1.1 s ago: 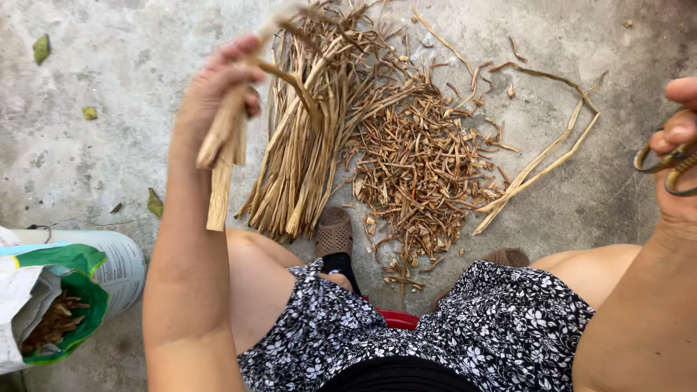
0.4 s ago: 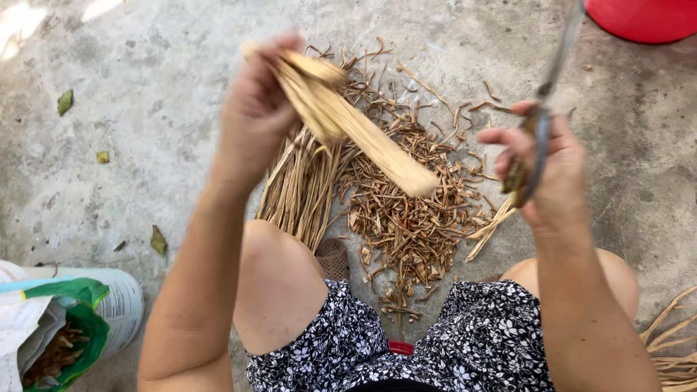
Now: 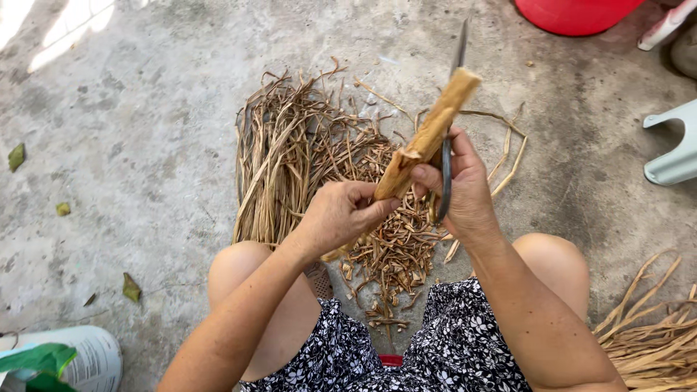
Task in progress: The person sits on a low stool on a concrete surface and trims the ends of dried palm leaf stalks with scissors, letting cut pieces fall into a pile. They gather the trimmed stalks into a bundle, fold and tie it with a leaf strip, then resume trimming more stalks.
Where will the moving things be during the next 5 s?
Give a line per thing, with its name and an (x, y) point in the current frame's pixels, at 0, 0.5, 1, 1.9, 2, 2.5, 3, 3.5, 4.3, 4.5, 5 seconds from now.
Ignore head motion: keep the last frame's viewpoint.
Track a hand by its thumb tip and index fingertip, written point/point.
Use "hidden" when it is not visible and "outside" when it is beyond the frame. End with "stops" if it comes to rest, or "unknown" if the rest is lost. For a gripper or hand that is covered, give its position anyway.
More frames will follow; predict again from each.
dark metal scissors: (449, 128) (406, 150) (421, 142) (387, 164) (381, 169) (375, 175) (378, 178) (395, 172) (430, 149) (435, 147) (418, 156)
handful of dried palm stalks: (401, 169) (376, 174) (364, 185) (338, 177) (336, 178) (336, 178) (339, 179) (346, 185) (376, 205) (374, 201) (372, 199)
left hand: (391, 204)/(386, 202) (372, 175)/(374, 156) (374, 186)/(377, 173) (353, 173)/(352, 164) (351, 172)/(350, 164) (353, 173)/(353, 166) (354, 176)/(355, 168) (356, 182)/(365, 172) (393, 213)/(390, 200) (382, 197)/(387, 195) (393, 198)/(380, 186)
right hand: (414, 169)/(429, 130) (384, 181)/(393, 151) (394, 170)/(400, 139) (366, 208)/(387, 151) (362, 217)/(383, 158) (354, 215)/(376, 169) (361, 208)/(370, 176) (374, 197)/(384, 163) (394, 177)/(410, 145) (397, 175)/(415, 143) (386, 185)/(406, 148)

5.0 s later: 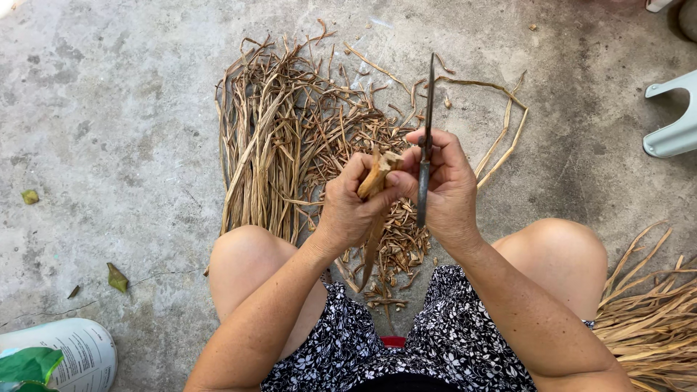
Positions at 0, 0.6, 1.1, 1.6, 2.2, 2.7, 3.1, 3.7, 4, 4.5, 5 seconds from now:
dark metal scissors: (426, 145) (427, 148) (437, 148) (436, 142) (418, 152) (413, 154) (400, 159) (379, 174) (377, 175) (385, 172) (391, 173)
handful of dried palm stalks: (376, 191) (368, 194) (368, 198) (367, 198) (360, 192) (358, 192) (342, 184) (332, 183) (330, 182) (332, 180) (349, 183)
left hand: (398, 188)/(383, 175) (383, 197)/(391, 186) (387, 200)/(395, 188) (386, 188)/(380, 178) (377, 183)/(376, 175) (378, 182)/(373, 171) (363, 174)/(362, 161) (352, 171)/(353, 166) (353, 169)/(354, 162) (351, 169)/(351, 161) (364, 169)/(370, 164)
right hand: (391, 176)/(412, 136) (399, 186)/(407, 141) (400, 185)/(416, 143) (399, 178)/(417, 139) (392, 181)/(407, 141) (388, 183)/(402, 145) (376, 202)/(394, 144) (356, 214)/(377, 162) (355, 212)/(377, 163) (364, 203)/(375, 168) (370, 191)/(380, 158)

